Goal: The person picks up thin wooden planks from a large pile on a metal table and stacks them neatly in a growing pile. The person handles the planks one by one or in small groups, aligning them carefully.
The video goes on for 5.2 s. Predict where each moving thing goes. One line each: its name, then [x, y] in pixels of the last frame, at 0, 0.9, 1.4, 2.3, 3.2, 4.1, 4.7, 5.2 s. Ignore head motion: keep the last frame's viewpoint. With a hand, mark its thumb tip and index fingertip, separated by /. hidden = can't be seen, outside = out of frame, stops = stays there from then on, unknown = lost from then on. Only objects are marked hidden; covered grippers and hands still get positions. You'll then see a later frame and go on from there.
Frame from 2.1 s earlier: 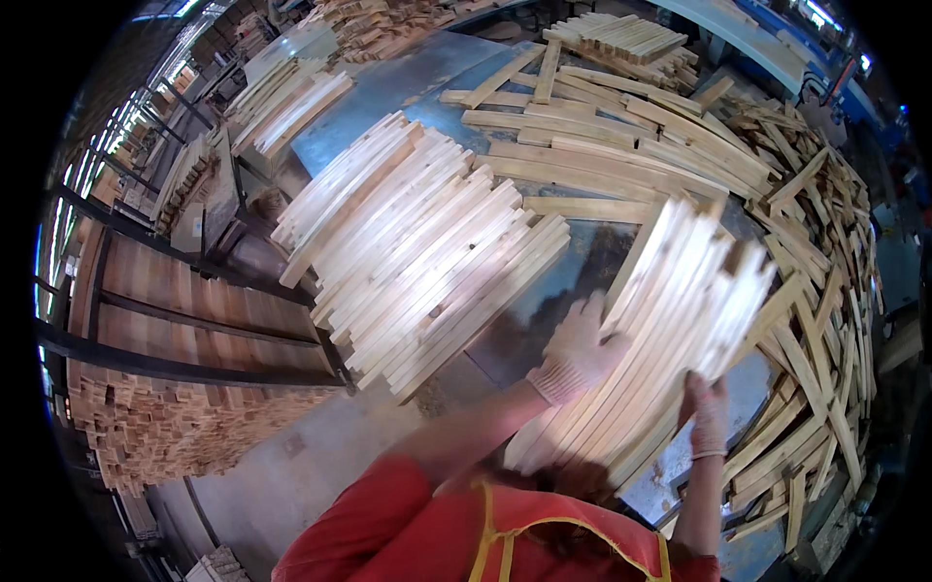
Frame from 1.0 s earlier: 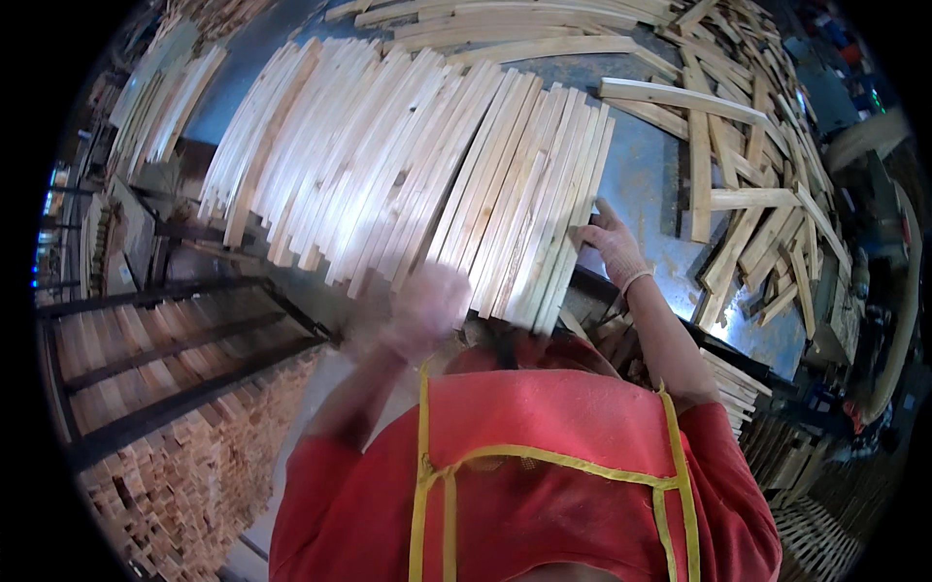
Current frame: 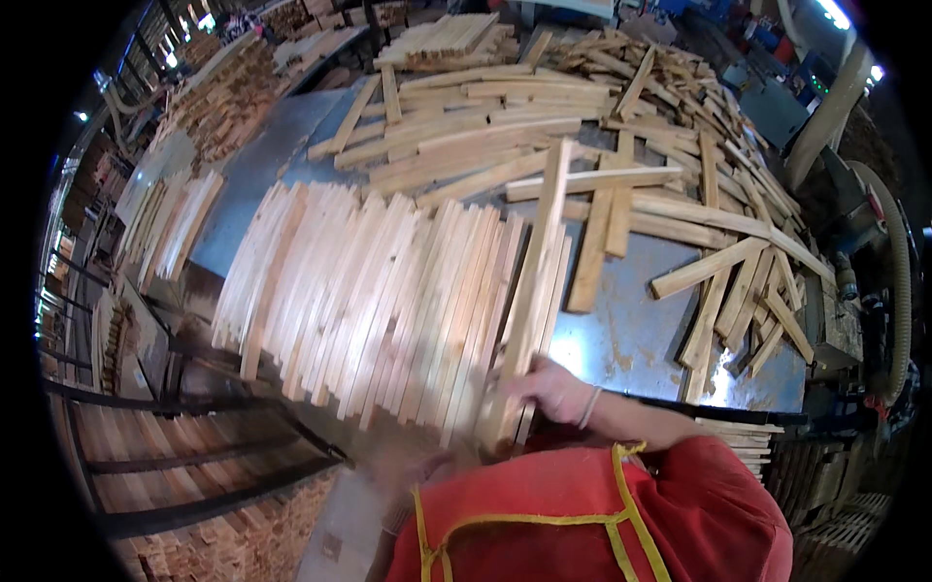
bundle of pale wooden planks: [488, 320] [479, 271] [351, 244] [306, 253] stops
thin wooden plank: [536, 284] [571, 226] [571, 226] [571, 226] [446, 219] [395, 221] [393, 225] [366, 249]
thin wooden plank: [594, 182] [594, 182] [594, 182] [494, 215] [346, 255] [346, 255] [346, 255] hidden
thin wooden plank: hidden hidden [445, 185] [445, 185] [445, 185] [461, 184] [446, 251] [402, 251]
pair of wooden planks: hidden hidden [437, 169] [437, 169] [437, 169] [440, 171] [473, 239] [448, 249]
left hand: [447, 467]/[450, 457] [527, 374]/[520, 352] [384, 337]/[382, 302] [432, 294]/[422, 246] [378, 291]/[372, 275] [409, 282]/[376, 263] [368, 293]/[356, 265] [351, 306]/[339, 281]
right hand: [504, 380]/[493, 360] [524, 329]/[536, 346] [379, 291]/[382, 299] [468, 245]/[464, 225] [391, 315]/[388, 306] [455, 182]/[465, 162] [506, 295]/[537, 262] [387, 342]/[410, 323]

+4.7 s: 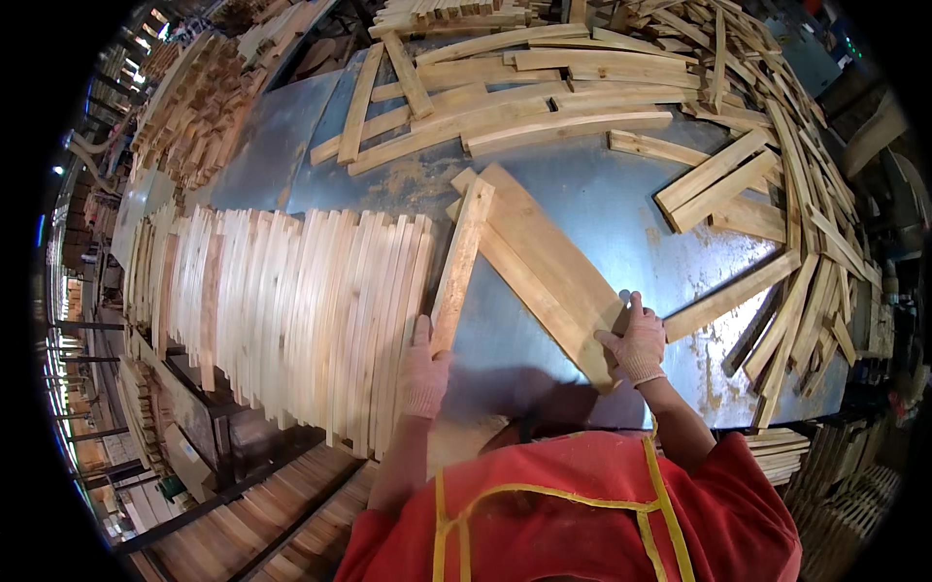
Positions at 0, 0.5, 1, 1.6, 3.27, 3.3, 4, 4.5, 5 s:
thin wooden plank: [460, 269] [431, 307] hidden hidden hidden hidden hidden hidden hidden
thin wooden plank: [732, 295] [732, 295] [732, 295] [722, 301] [434, 314] [435, 315] hidden hidden hidden
thin wooden plank: [527, 288] [478, 301] [427, 323] [433, 319] hidden hidden hidden hidden hidden
pair of wooden planks: [553, 265] [535, 295] [527, 292] [474, 292] hidden hidden hidden hidden hidden
thin wooden plank: hidden hidden hidden [754, 187] [698, 177] [690, 178] [580, 297] [463, 363] [468, 381]
thin wooden plank: hidden hidden hidden hidden [716, 187] [717, 188] [705, 307] [705, 307] [663, 255]
thin wooden plank: hidden hidden hidden hidden hidden hidden hidden [681, 210] [653, 241]
left hand: [444, 356]/[419, 320] [424, 368]/[402, 342] [480, 374]/[448, 336] [477, 343]/[438, 309] [431, 392]/[414, 369] [430, 391]/[414, 368] [566, 359]/[535, 317] [496, 371]/[471, 332] [575, 328]/[552, 289]
right hand: [602, 336]/[633, 296] [481, 412]/[497, 379] [563, 338]/[577, 310] [755, 281]/[765, 285] [727, 194]/[744, 180] [723, 200]/[738, 185] [541, 384]/[545, 347] [680, 250]/[679, 247] [638, 258]/[637, 248]

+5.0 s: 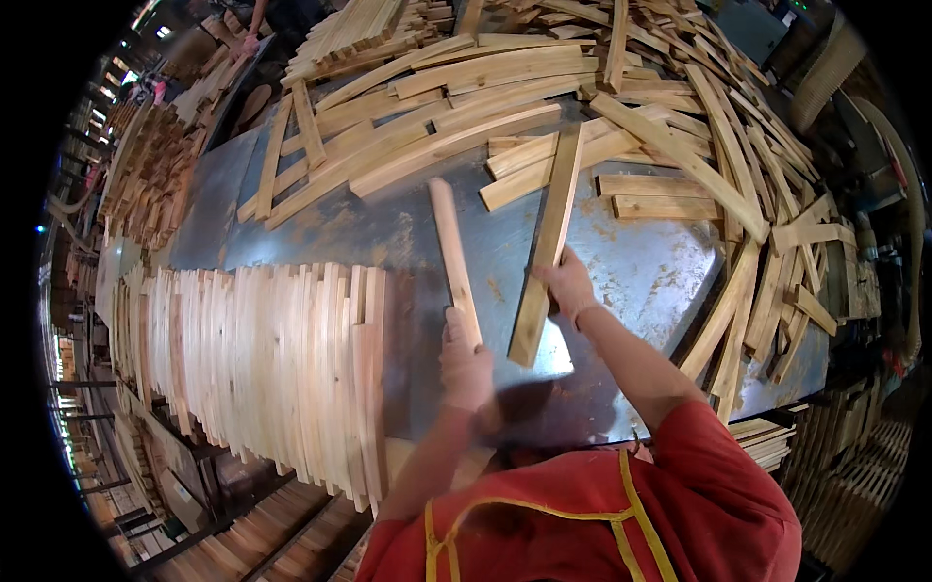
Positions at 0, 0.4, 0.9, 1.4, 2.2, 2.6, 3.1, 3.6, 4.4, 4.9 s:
thin wooden plank: [459, 276] [362, 411] [357, 373] hidden hidden hidden hidden hidden hidden hidden
thin wooden plank: [546, 244] [417, 358] [393, 365] hidden hidden hidden hidden hidden hidden hidden
thin wooden plank: [561, 167] [561, 167] [561, 167] [536, 164] [352, 360] [326, 376] [326, 376] [326, 376] [332, 368] [339, 379]
thin wooden plank: hidden hidden hidden hidden [658, 229] [563, 247] [507, 326] [427, 345] [408, 378] hidden
thin wooden plank: hidden hidden hidden hidden [748, 293] [748, 293] [752, 295] [478, 330] [422, 376] hidden
thin wooden plank: hidden hidden hidden hidden hidden hidden hidden [600, 222] [511, 243] [364, 351]
left hand: [477, 347]/[449, 311] [427, 426]/[408, 395] [406, 397]/[366, 371] [406, 407]/[369, 384] [328, 424]/[314, 403] [455, 381]/[430, 341] [513, 381]/[489, 339] [436, 393]/[424, 366] [325, 415]/[310, 408] [385, 421]/[362, 406]
right hand: [534, 265]/[539, 253] [431, 424]/[442, 394] [494, 242]/[501, 241] [548, 165]/[547, 168] [536, 272]/[547, 244] [595, 231]/[599, 227] [727, 293]/[740, 271] [472, 309]/[482, 316] [541, 256]/[543, 242] [364, 392]/[378, 371]

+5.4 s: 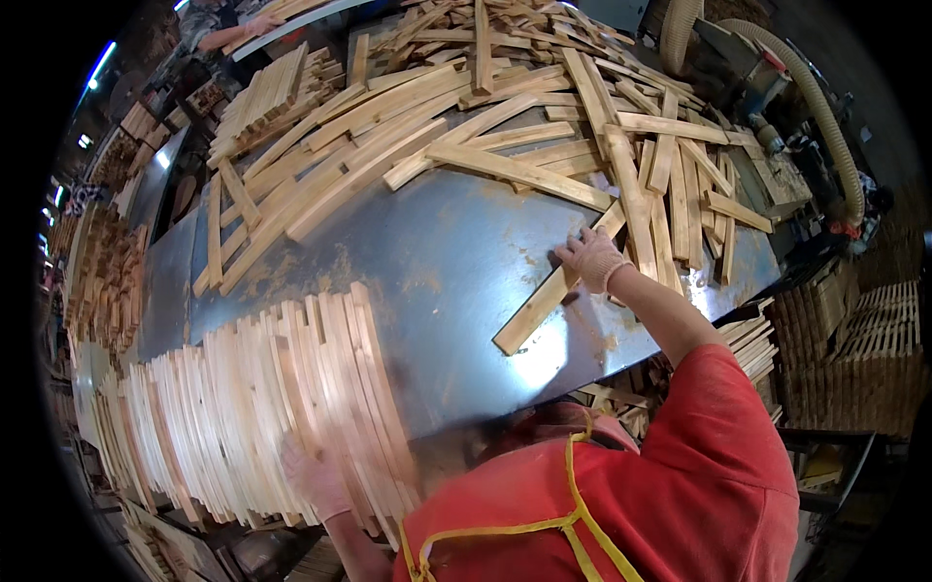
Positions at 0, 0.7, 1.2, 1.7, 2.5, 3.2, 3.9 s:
thin wooden plank: [299, 415] [306, 441] stops
thin wooden plank: [561, 279] [450, 337] [386, 373] hidden hidden hidden hidden
thin wooden plank: [631, 204] [590, 250] [390, 366] [386, 377] [386, 385] hidden hidden
thin wooden plank: hidden [587, 183] [587, 183] [460, 292] [461, 318] [386, 377] [386, 383]
thin wooden plank: hidden hidden [644, 211] [644, 211] [530, 286] [403, 370] [406, 376]
thin wooden plank: [520, 173] [520, 173] [520, 173] [520, 173] [520, 173] [524, 166] [501, 271]
left hand: [320, 447]/[288, 427] [461, 374]/[457, 365] [428, 419]/[385, 403] [439, 414]/[402, 388] [482, 375]/[470, 359] [460, 424]/[421, 397] [529, 374]/[496, 339]
right hand: [570, 273]/[558, 254] [577, 245]/[583, 219] [399, 371]/[407, 357] [479, 302]/[474, 274] [528, 293]/[533, 251] [561, 212]/[570, 193] [619, 245]/[639, 220]

